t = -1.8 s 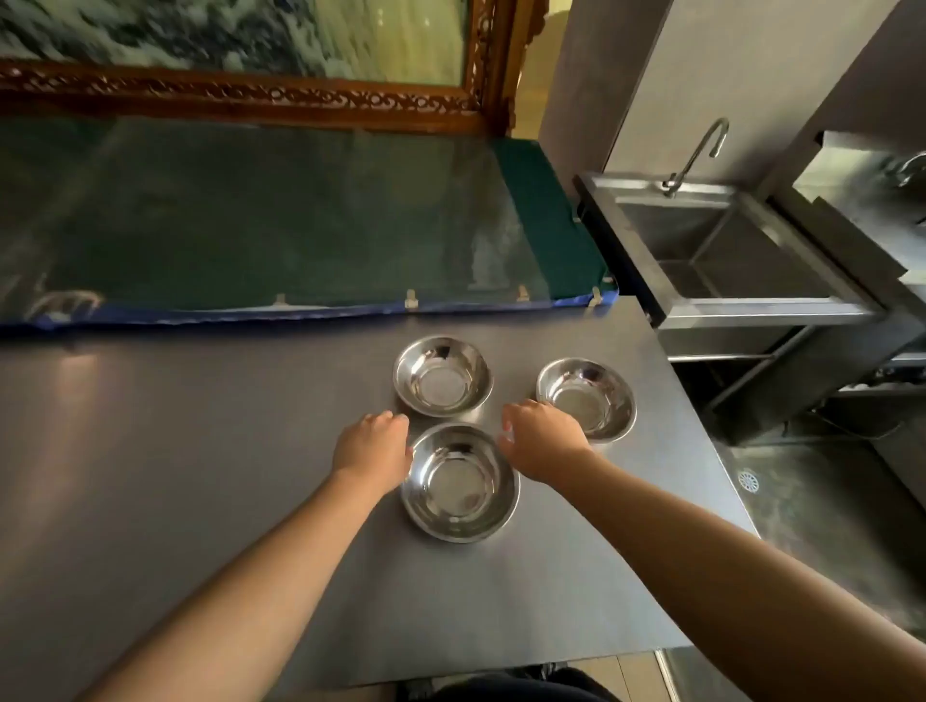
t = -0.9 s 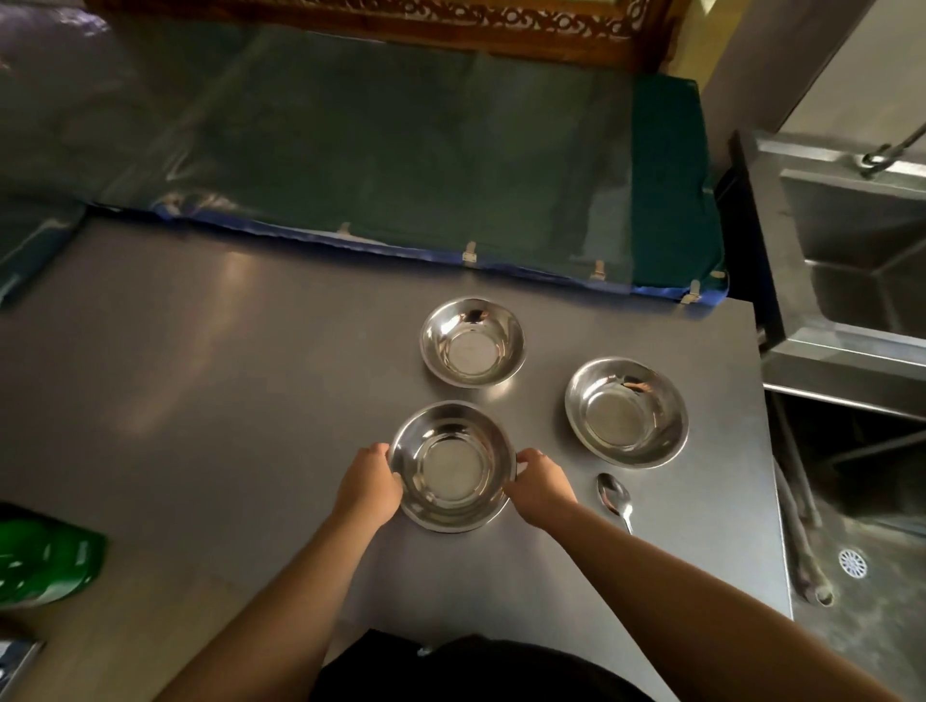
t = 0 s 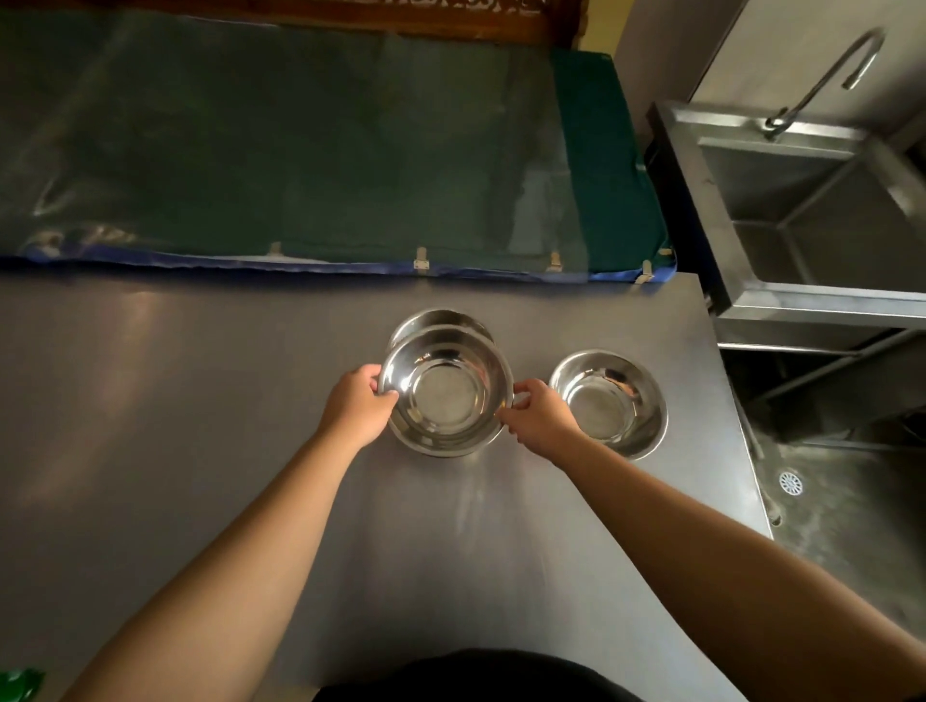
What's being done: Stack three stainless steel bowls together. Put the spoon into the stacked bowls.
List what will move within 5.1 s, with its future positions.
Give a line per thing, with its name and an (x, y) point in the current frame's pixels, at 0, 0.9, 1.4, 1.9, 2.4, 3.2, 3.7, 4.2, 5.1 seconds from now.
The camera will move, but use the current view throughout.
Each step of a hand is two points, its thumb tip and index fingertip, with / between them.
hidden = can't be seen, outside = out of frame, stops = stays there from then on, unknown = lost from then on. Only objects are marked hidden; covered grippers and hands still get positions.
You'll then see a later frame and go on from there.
stainless steel bowl: (446, 391) (444, 359) (461, 405) (491, 429) (496, 433) (473, 468) hidden hidden hidden
stainless steel bowl: (609, 404) (609, 404) (609, 404) (608, 405) (610, 407) (516, 428) (487, 451) (480, 460) (481, 458)
left hand: (390, 394)/(389, 380) (387, 369)/(393, 365) (405, 417)/(406, 396) (435, 439)/(433, 419) (439, 445)/(435, 424) (431, 472)/(424, 451) (419, 476)/(418, 463) (421, 485)/(417, 467) (428, 492)/(413, 468)
right hand: (497, 410)/(510, 391) (491, 380)/(498, 363) (511, 430)/(528, 409) (590, 454)/(585, 474) (611, 455)/(612, 448) (554, 463)/(550, 451) (525, 481)/(523, 479) (523, 477)/(546, 480) (631, 528)/(637, 524)

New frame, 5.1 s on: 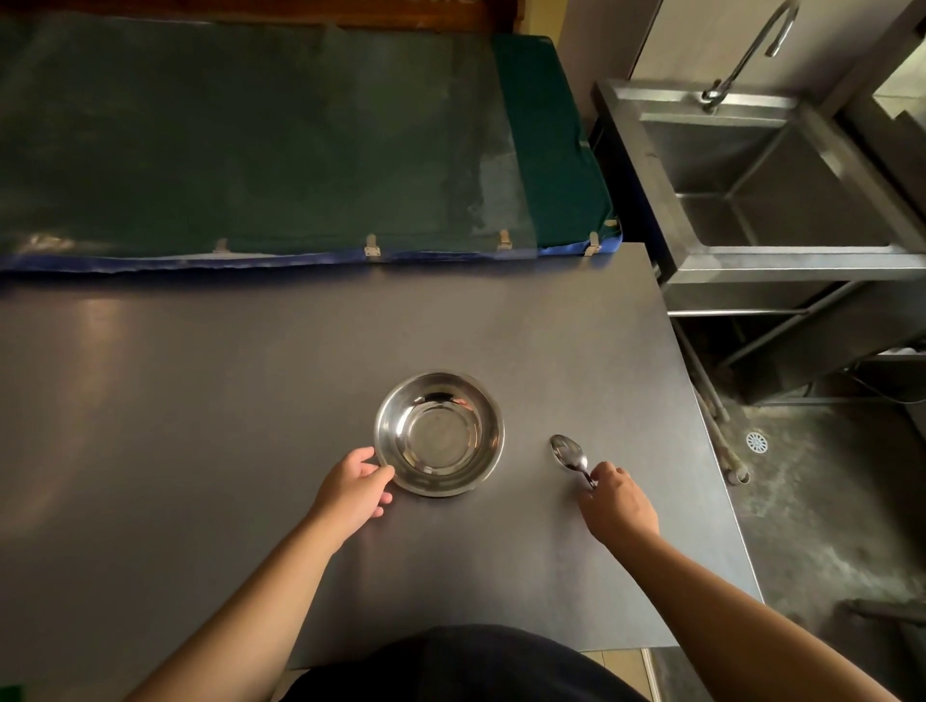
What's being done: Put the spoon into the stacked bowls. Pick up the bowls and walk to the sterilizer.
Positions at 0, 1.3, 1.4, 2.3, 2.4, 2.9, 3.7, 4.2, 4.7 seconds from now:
stainless steel bowl: (440, 433) (439, 434) (439, 434) (440, 434) (440, 434) (445, 445) (546, 473) (905, 696) outside
metal spoon: (587, 478) (453, 441) (452, 441) (459, 452) (459, 452) (467, 463) (566, 508) outside outside
left hand: (388, 469)/(374, 449) (380, 469)/(368, 455) (379, 466)/(367, 453) (384, 421)/(365, 411) (380, 418)/(365, 408) (378, 424)/(388, 421) (481, 413)/(490, 407) (858, 558)/(865, 570) outside
right hand: (590, 487)/(596, 483) (457, 445)/(457, 441) (460, 445)/(456, 441) (479, 409)/(487, 388) (482, 413)/(493, 392) (503, 435)/(496, 420) (633, 504)/(622, 477) outside unknown

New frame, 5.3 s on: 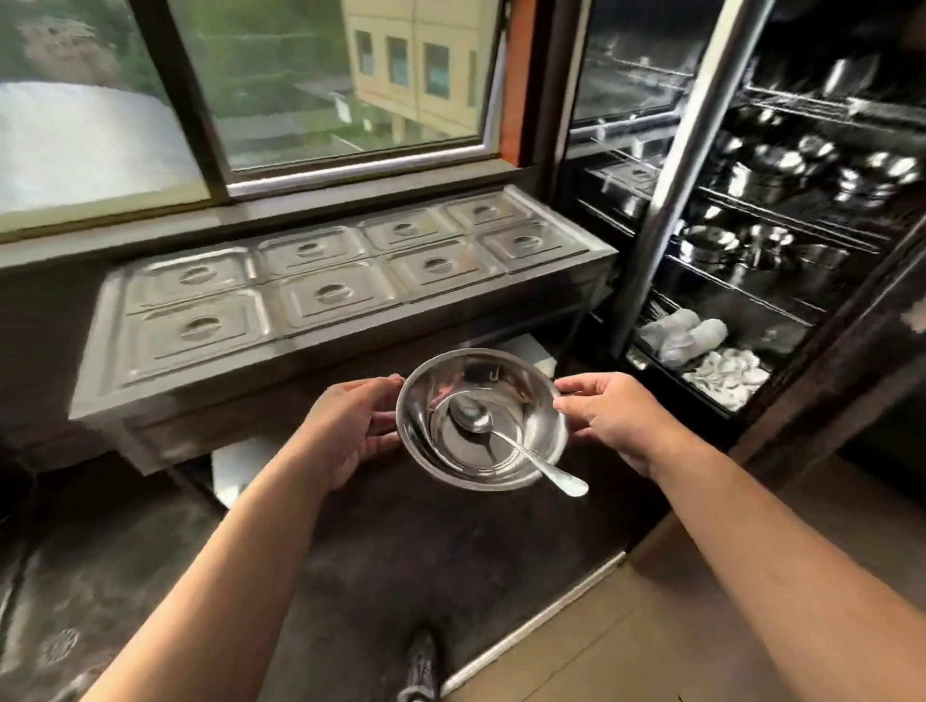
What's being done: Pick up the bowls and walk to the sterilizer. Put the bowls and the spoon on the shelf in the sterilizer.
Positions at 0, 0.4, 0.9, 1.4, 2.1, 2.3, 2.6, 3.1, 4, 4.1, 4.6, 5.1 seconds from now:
stainless steel bowl: (482, 418) (544, 306) (624, 265) (683, 225) (805, 202) (829, 191) (844, 195) (860, 209) (864, 213) stops
metal spoon: (515, 444) (564, 329) (636, 284) (696, 239) (812, 208) (832, 195) (845, 197) (867, 210) (868, 199) (868, 199) (861, 203) (848, 194)
left hand: (403, 384)/(417, 391) (490, 262)/(500, 269) (588, 217)/(593, 226) (652, 184)/(655, 197) (786, 163)/(786, 170) (812, 156)/(814, 159) (832, 159)/(831, 170) (853, 176)/(853, 184) (841, 194)/(844, 197) (833, 196)/(840, 198) (774, 226)/(782, 216) (756, 230)/(777, 217)
right hand: (552, 405)/(549, 390) (606, 310)/(610, 302) (679, 274)/(684, 270) (732, 227)/(737, 226) (849, 205)/(864, 210) (871, 199)/(883, 205) (885, 198)/(904, 206) (898, 214)/(909, 224) (887, 210)/(910, 213) (880, 208)/(896, 214) (860, 219)/(862, 229) (849, 209)/(844, 216)

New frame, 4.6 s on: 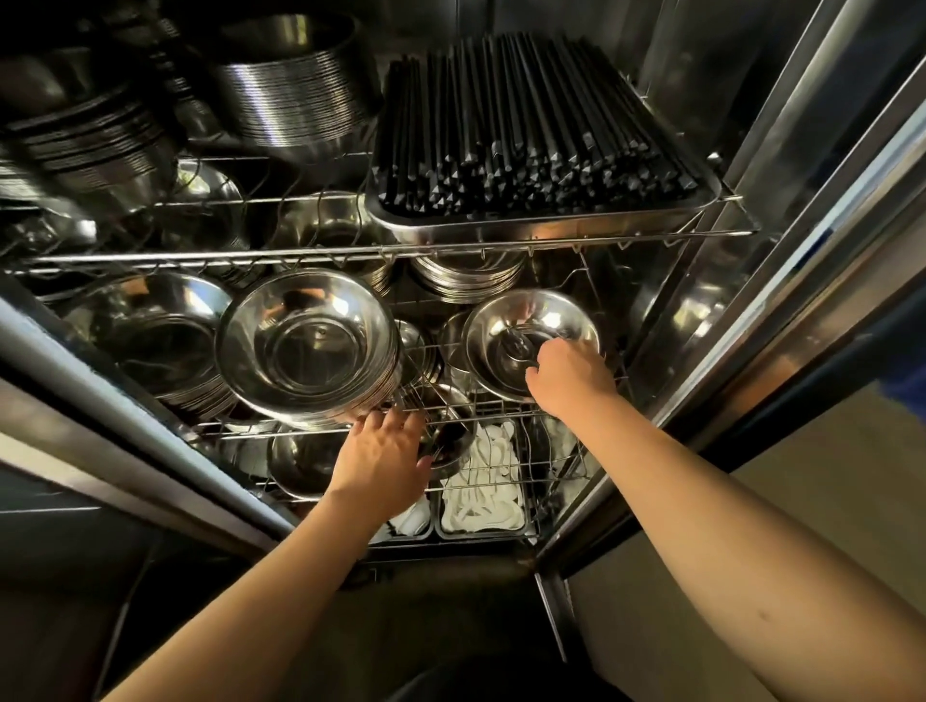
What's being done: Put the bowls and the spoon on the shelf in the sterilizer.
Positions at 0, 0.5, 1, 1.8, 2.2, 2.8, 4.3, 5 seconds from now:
stainless steel bowl: (530, 343) (530, 343) (530, 343) (530, 343) (530, 343) (530, 343) (484, 359) (472, 360)
metal spoon: (530, 356) (519, 379) (502, 491) (437, 465) (435, 465) (452, 445) hidden hidden
left hand: (432, 455)/(418, 408) (409, 470)/(412, 413) (393, 465)/(418, 409) (406, 467)/(414, 409) (417, 466)/(413, 409) (434, 469)/(415, 410) (500, 421)/(454, 359) (483, 419)/(441, 360)
right hand: (536, 365)/(547, 373) (526, 382)/(532, 401) (498, 488)/(499, 505) (447, 476)/(452, 468) (450, 473)/(451, 458) (459, 449)/(466, 449) (503, 394)/(544, 344) (491, 395)/(528, 348)

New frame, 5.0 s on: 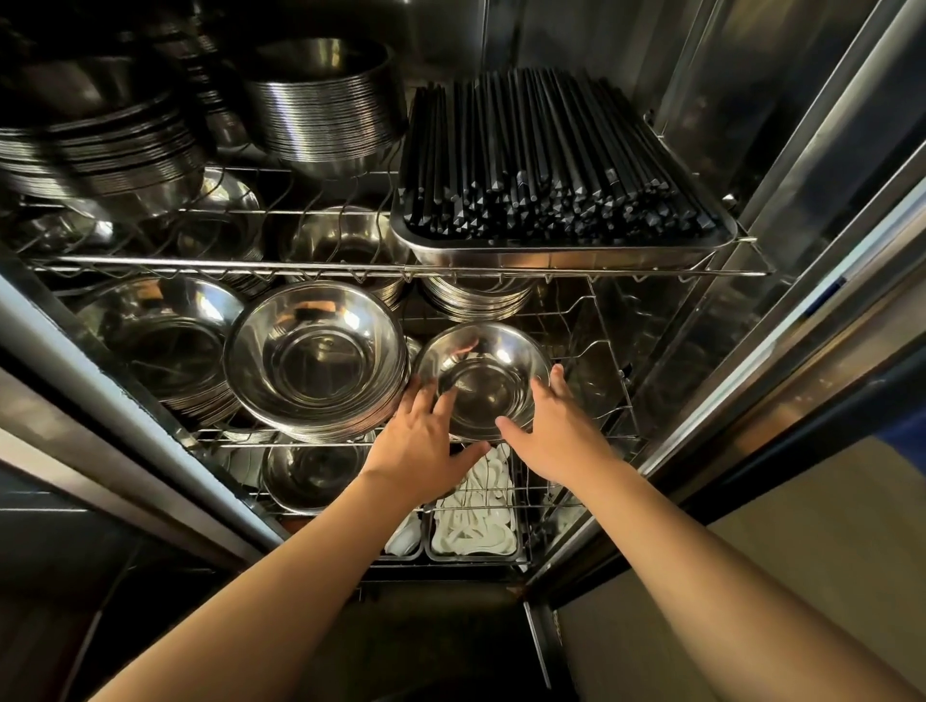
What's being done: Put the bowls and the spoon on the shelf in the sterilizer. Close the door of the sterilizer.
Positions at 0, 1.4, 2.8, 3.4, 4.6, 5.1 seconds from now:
glass sterilizer door with steel handle: (817, 536) (817, 536) outside outside (454, 398) (458, 326)

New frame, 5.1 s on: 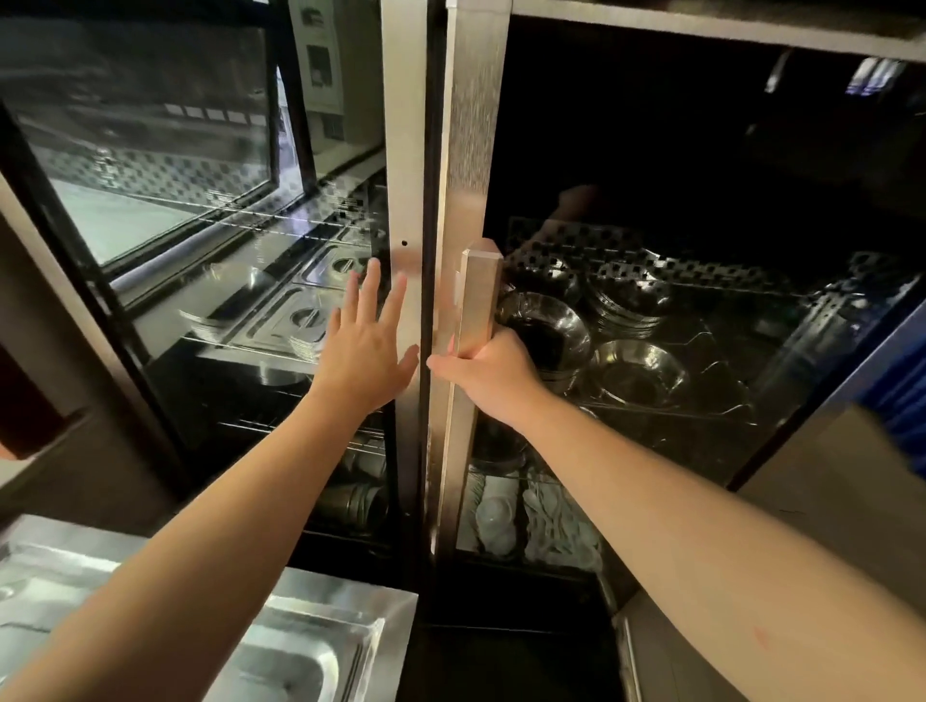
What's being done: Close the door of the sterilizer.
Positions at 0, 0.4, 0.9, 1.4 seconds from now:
glass sterilizer door with steel handle: (651, 318) (648, 314) (638, 303) (659, 320)
left hand: (416, 349)/(395, 275) (417, 334)/(397, 267) (432, 325)/(398, 269) (420, 340)/(401, 267)
right hand: (426, 358)/(443, 362) (429, 332)/(452, 339) (435, 320)/(442, 314) (426, 330)/(444, 333)

